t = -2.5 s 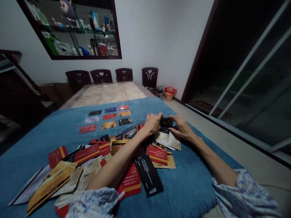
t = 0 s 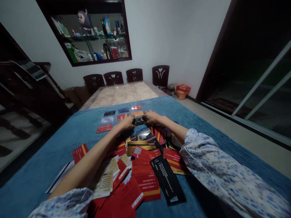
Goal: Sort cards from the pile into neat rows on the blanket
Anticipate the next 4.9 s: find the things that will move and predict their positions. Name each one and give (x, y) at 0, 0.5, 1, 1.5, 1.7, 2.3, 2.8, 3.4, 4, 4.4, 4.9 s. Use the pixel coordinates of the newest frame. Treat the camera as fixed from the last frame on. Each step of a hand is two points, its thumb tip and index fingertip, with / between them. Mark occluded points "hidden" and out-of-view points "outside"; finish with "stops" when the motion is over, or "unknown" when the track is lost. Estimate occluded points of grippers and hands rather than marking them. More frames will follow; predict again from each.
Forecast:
black card with gold lettering: hidden hidden hidden hidden hidden hidden hidden (189, 138) (181, 133) (175, 132) (173, 125)
left hand: (134, 127)/(135, 122) (133, 127)/(135, 123) (134, 128)/(137, 123) (135, 126)/(137, 122) (140, 126)/(143, 122) (190, 153)/(195, 153) (174, 148)/(176, 147) (177, 147)/(174, 143) (172, 136)/(172, 141) (165, 133)/(170, 133) (164, 132)/(166, 136)
right hand: (146, 124)/(143, 120) (146, 123)/(143, 121) (147, 122)/(144, 119) (176, 126)/(173, 127) (185, 130)/(182, 132) (190, 138)/(185, 135) (182, 139)/(178, 136) (184, 149)/(177, 136) (184, 137)/(181, 137) (181, 136)/(178, 136) (179, 122)/(179, 123)

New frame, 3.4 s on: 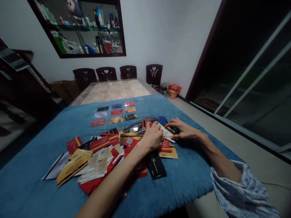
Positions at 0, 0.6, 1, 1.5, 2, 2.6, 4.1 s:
black card with gold lettering: (173, 130) (167, 126) (163, 125) (161, 119) (151, 120) (152, 123) (153, 124)
left hand: (163, 138)/(161, 135) (159, 128)/(159, 133) (154, 126)/(159, 126) (153, 125)/(155, 129) (146, 123)/(150, 117) (146, 125)/(148, 123) (149, 131)/(148, 125)
right hand: (169, 139)/(164, 129) (170, 129)/(167, 129) (167, 129)/(165, 129) (166, 117)/(166, 118) (153, 119)/(153, 121) (154, 125)/(152, 122) (160, 129)/(156, 121)

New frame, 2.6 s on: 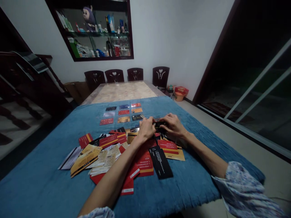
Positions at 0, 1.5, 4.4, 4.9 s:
black card with gold lettering: (159, 123) (159, 125) (139, 116) (139, 116)
left hand: (153, 125)/(155, 123) (155, 131)/(154, 125) (134, 123)/(135, 118) (132, 121)/(134, 119)
right hand: (160, 125)/(158, 123) (167, 130)/(162, 122) (144, 120)/(141, 116) (145, 118)/(142, 114)

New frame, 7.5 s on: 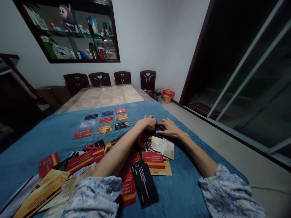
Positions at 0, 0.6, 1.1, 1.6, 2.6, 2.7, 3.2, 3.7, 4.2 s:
dark blue card: (158, 126) (157, 126) (156, 123) (154, 123) (149, 123) (145, 124) (132, 131) stops
left hand: (152, 129)/(157, 129) (151, 127)/(158, 127) (150, 122)/(155, 120) (147, 124)/(152, 124) (139, 127)/(145, 125) (136, 129)/(142, 124) (126, 134)/(132, 129) (123, 135)/(129, 128) (125, 136)/(128, 128)
right hand: (155, 133)/(156, 127) (157, 130)/(157, 129) (161, 122)/(158, 122) (160, 125)/(157, 121) (151, 121)/(150, 120) (147, 122)/(146, 121) (132, 130)/(132, 129) (138, 134)/(133, 126) (136, 136)/(132, 126)

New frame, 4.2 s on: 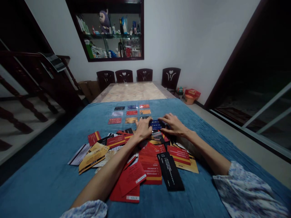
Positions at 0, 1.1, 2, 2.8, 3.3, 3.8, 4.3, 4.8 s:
dark blue card: (156, 125) (153, 123) (135, 112) (132, 106) stops
left hand: (150, 127)/(153, 121) (147, 129)/(149, 122) (132, 118)/(132, 115) (127, 110)/(130, 108) (128, 111)/(130, 109) (128, 111)/(130, 109) (126, 110)/(129, 107) (129, 112)/(132, 109)
right hand: (160, 129)/(157, 119) (158, 129)/(155, 121) (141, 117)/(141, 113) (137, 110)/(136, 107) (136, 109)/(136, 107) (137, 109)/(137, 109) (137, 109)/(136, 106) (141, 109)/(139, 110)

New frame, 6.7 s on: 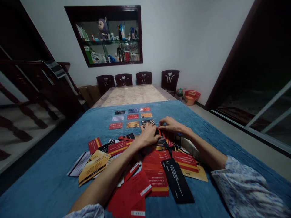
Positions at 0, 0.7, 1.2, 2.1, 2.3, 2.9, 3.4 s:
red card with dark stripe: (159, 131) (158, 129) (157, 129) (158, 130) (156, 130) (155, 125) (155, 126)
left hand: (160, 136)/(157, 134) (160, 133)/(156, 128) (157, 134)/(154, 128) (152, 135)/(154, 130) (150, 134)/(154, 128) (152, 127)/(154, 128) (147, 125)/(150, 124)
right hand: (158, 128)/(159, 129) (159, 120)/(158, 121) (160, 124)/(157, 121) (160, 127)/(158, 128) (160, 127)/(159, 127) (155, 125)/(155, 126) (161, 123)/(156, 121)

